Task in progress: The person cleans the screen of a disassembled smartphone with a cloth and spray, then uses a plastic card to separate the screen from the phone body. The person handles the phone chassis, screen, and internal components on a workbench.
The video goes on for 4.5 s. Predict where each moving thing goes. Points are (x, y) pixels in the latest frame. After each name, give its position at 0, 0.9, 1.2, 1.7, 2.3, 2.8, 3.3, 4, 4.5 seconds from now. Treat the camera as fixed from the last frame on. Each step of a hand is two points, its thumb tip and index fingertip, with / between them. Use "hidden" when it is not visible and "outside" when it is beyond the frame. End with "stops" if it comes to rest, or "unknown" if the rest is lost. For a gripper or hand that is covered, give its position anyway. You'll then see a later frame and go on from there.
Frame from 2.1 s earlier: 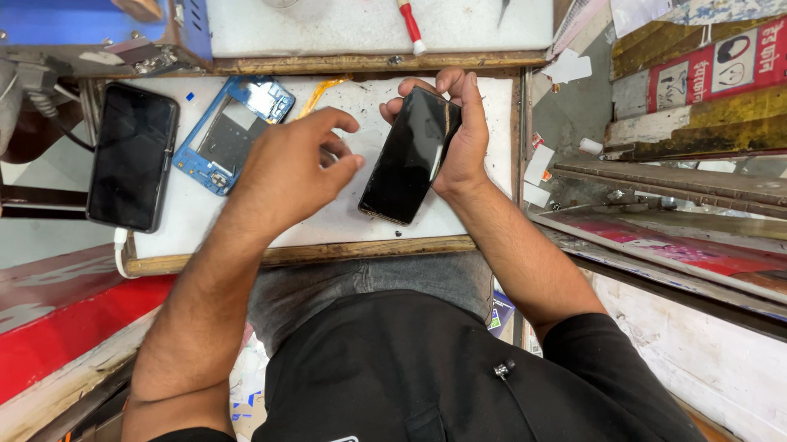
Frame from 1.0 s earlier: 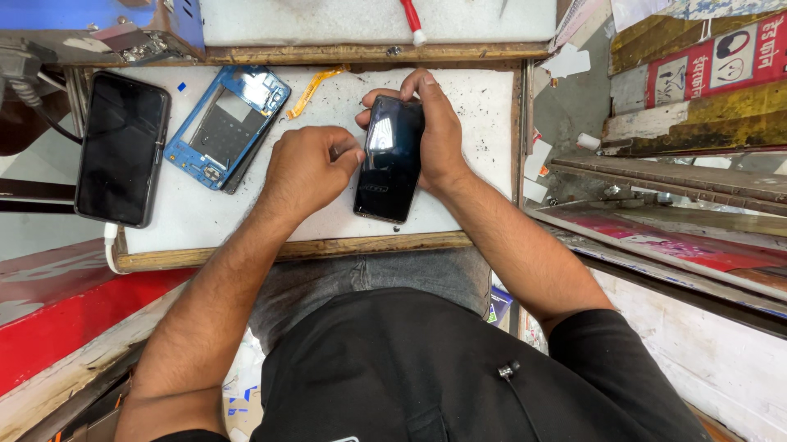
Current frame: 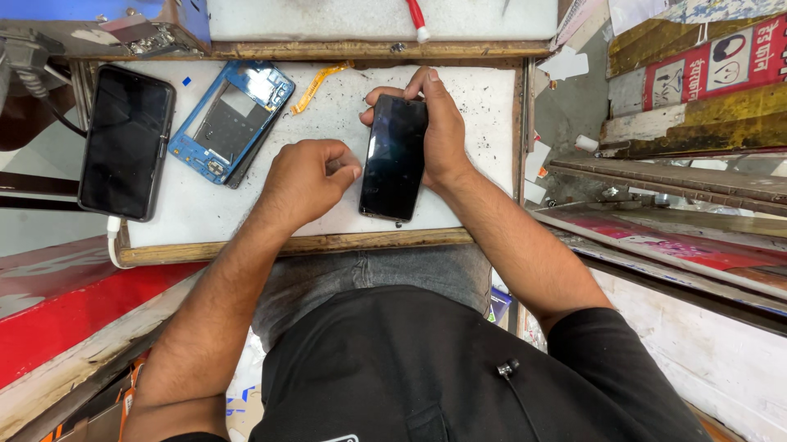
thin clear plastic card: (350, 161) (351, 169) (354, 142) (355, 119) (354, 139) (351, 152) (356, 153) (361, 159) (357, 172)
left hand: (357, 173)/(353, 171) (356, 176)/(353, 174) (360, 149)/(360, 145) (356, 124)/(353, 125) (358, 143)/(354, 145) (353, 157)/(348, 158) (359, 158)/(356, 161) (364, 164)/(360, 165) (366, 176)/(361, 174)
right hand: (432, 63)/(403, 87) (430, 66)/(403, 88) (428, 65)/(403, 87) (421, 68)/(396, 94) (417, 70)/(395, 96) (419, 69)/(397, 94) (422, 70)/(400, 95) (423, 69)/(403, 95) (421, 57)/(401, 87)

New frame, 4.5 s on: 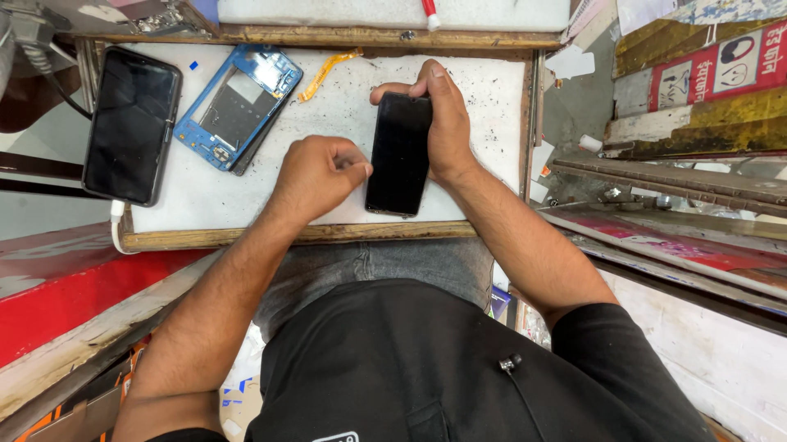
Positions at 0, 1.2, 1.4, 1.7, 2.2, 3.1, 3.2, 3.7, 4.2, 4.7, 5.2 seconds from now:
thin clear plastic card: (362, 163) (360, 155) (359, 142) (360, 158) (357, 144) (359, 171) (360, 174) (359, 135) (357, 124) (357, 98) (383, 132)
left hand: (370, 167)/(365, 165) (365, 158)/(360, 159) (368, 148)/(365, 149) (364, 162)/(360, 162) (364, 153)/(359, 152) (363, 178)/(359, 179) (362, 181)/(360, 181) (366, 135)/(362, 136) (354, 123)/(351, 122) (367, 102)/(365, 94) (368, 128)/(382, 120)
right hand: (430, 46)/(408, 77) (428, 55)/(407, 84) (427, 55)/(406, 83) (426, 60)/(404, 88) (429, 61)/(408, 89) (426, 58)/(406, 88) (427, 59)/(407, 88) (421, 58)/(401, 87) (424, 58)/(394, 92) (436, 64)/(388, 82) (444, 117)/(384, 59)

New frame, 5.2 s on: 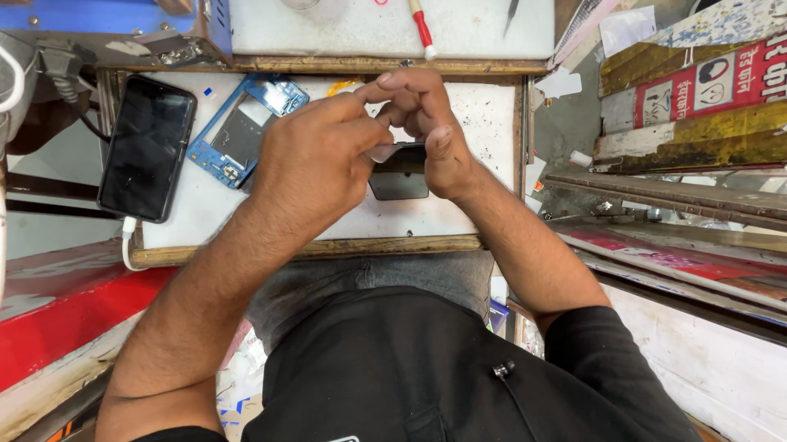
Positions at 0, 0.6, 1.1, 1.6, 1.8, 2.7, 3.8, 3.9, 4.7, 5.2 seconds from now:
black phone with screen: (400, 172) (382, 162) (390, 177) (383, 156) (389, 156) (427, 157) (372, 164) (372, 165) (374, 165) (379, 164)
thin clear plastic card: (385, 151) (373, 128) (378, 115) (382, 103) (390, 109) (432, 112) (363, 126) (364, 128) (379, 132) (396, 135)
left hand: (371, 147)/(384, 140) (361, 131)/(368, 119) (373, 142)/(385, 133) (358, 111)/(346, 94) (357, 123)/(350, 111) (397, 143)/(392, 143) (330, 157)/(325, 152) (329, 154)/(323, 147) (339, 153)/(331, 151) (349, 150)/(338, 147)
right hand: (443, 137)/(386, 84) (392, 105)/(344, 111) (376, 107)/(339, 113) (401, 115)/(401, 118) (417, 116)/(422, 116) (479, 117)/(485, 120) (416, 143)/(422, 142) (415, 147)/(420, 145) (419, 139)/(422, 140) (423, 135)/(425, 138)

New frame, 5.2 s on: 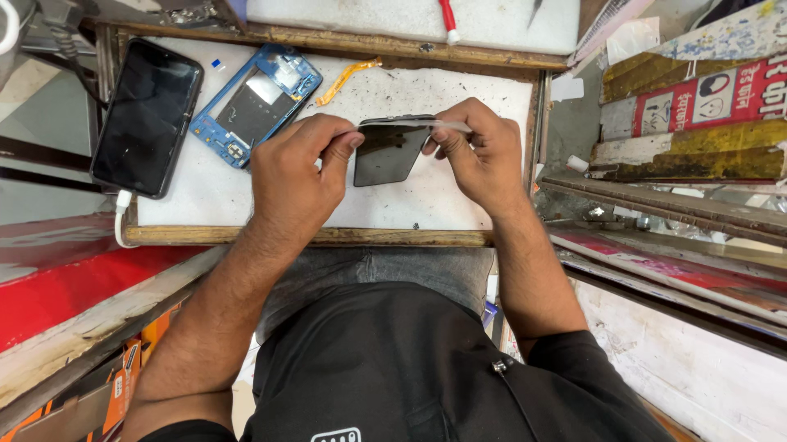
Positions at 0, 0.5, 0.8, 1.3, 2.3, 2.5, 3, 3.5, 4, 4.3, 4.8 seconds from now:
thin clear plastic card: (408, 123) (408, 125) (402, 127) (397, 125) (401, 124) (404, 125) (402, 128) (401, 119) (396, 152) (387, 175) (378, 183)
left hand: (359, 135)/(348, 131) (359, 131)/(349, 131) (355, 132)/(344, 130) (356, 128)/(350, 128) (358, 132)/(341, 133) (363, 127)/(346, 130) (363, 130)/(344, 132) (357, 125)/(344, 126) (350, 152)/(362, 138) (342, 176)/(362, 169) (326, 58)/(307, 6)
right hand: (435, 125)/(437, 129) (435, 124)/(437, 128) (434, 124)/(431, 126) (435, 123)/(430, 125) (434, 125)/(433, 129) (435, 126)/(435, 131) (437, 114)/(435, 120) (431, 110)/(437, 113) (433, 148)/(437, 122) (424, 176)/(422, 174) (420, 178)/(422, 184)

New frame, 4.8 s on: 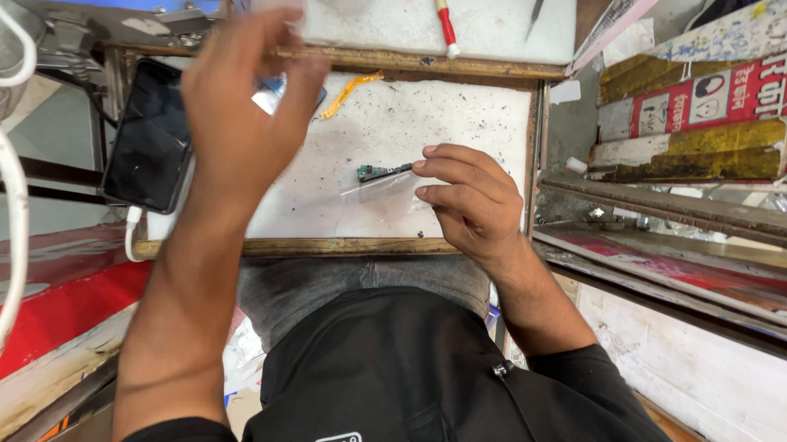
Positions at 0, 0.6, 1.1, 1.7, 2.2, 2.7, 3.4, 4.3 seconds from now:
thin clear plastic card: (382, 193) (383, 196) (383, 189) (386, 184) (380, 179) (387, 182) (393, 178) (386, 178)
clear spray bottle: hidden (287, 145) (317, 227) (329, 231) (312, 176) (356, 185) (368, 177) (329, 200)
left hand: (331, 75)/(313, 26) (308, 178)/(259, 56) (342, 253)/(326, 168) (352, 241)/(362, 168) (327, 213)/(378, 135) (357, 207)/(421, 134) (359, 194)/(425, 134) (335, 226)/(383, 156)
right hand: (424, 186)/(426, 193) (417, 194)/(425, 197) (417, 188)/(422, 191) (415, 185)/(415, 180) (414, 184)/(414, 183) (406, 175)/(417, 179) (414, 180)/(415, 179) (413, 178)/(414, 171)

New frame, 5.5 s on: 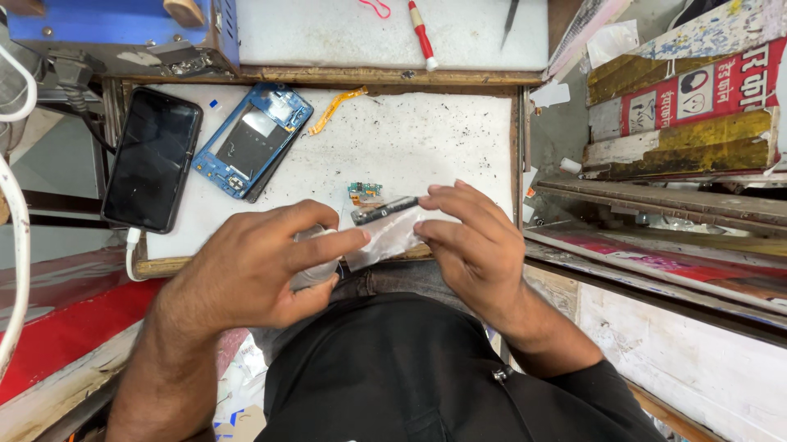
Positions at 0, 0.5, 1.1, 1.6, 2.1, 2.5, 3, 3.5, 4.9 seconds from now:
black phone with screen: (385, 209) (387, 206) (376, 181) (379, 178) (374, 177) (381, 175) stops
thin clear plastic card: (389, 233) (387, 221) (371, 163) (387, 160) (381, 145) (396, 156) (396, 145) (382, 146) (378, 132)
clear spray bottle: (315, 264) (290, 156) outside hidden hidden hidden hidden hidden hidden
left hand: (328, 282)/(362, 234) (339, 191)/(315, 110) (322, 138)/(313, 102) (345, 171)/(337, 169) (338, 172)/(332, 175) (347, 167)/(342, 166) (351, 161)/(345, 158) (345, 159)/(340, 158) (342, 163)/(339, 164)
right hand: (419, 231)/(423, 225) (434, 214)/(432, 208) (415, 156)/(419, 143) (423, 151)/(423, 144) (417, 137)/(417, 136) (430, 143)/(434, 138) (435, 137)/(434, 135) (431, 136)/(429, 133) (420, 140)/(421, 137)

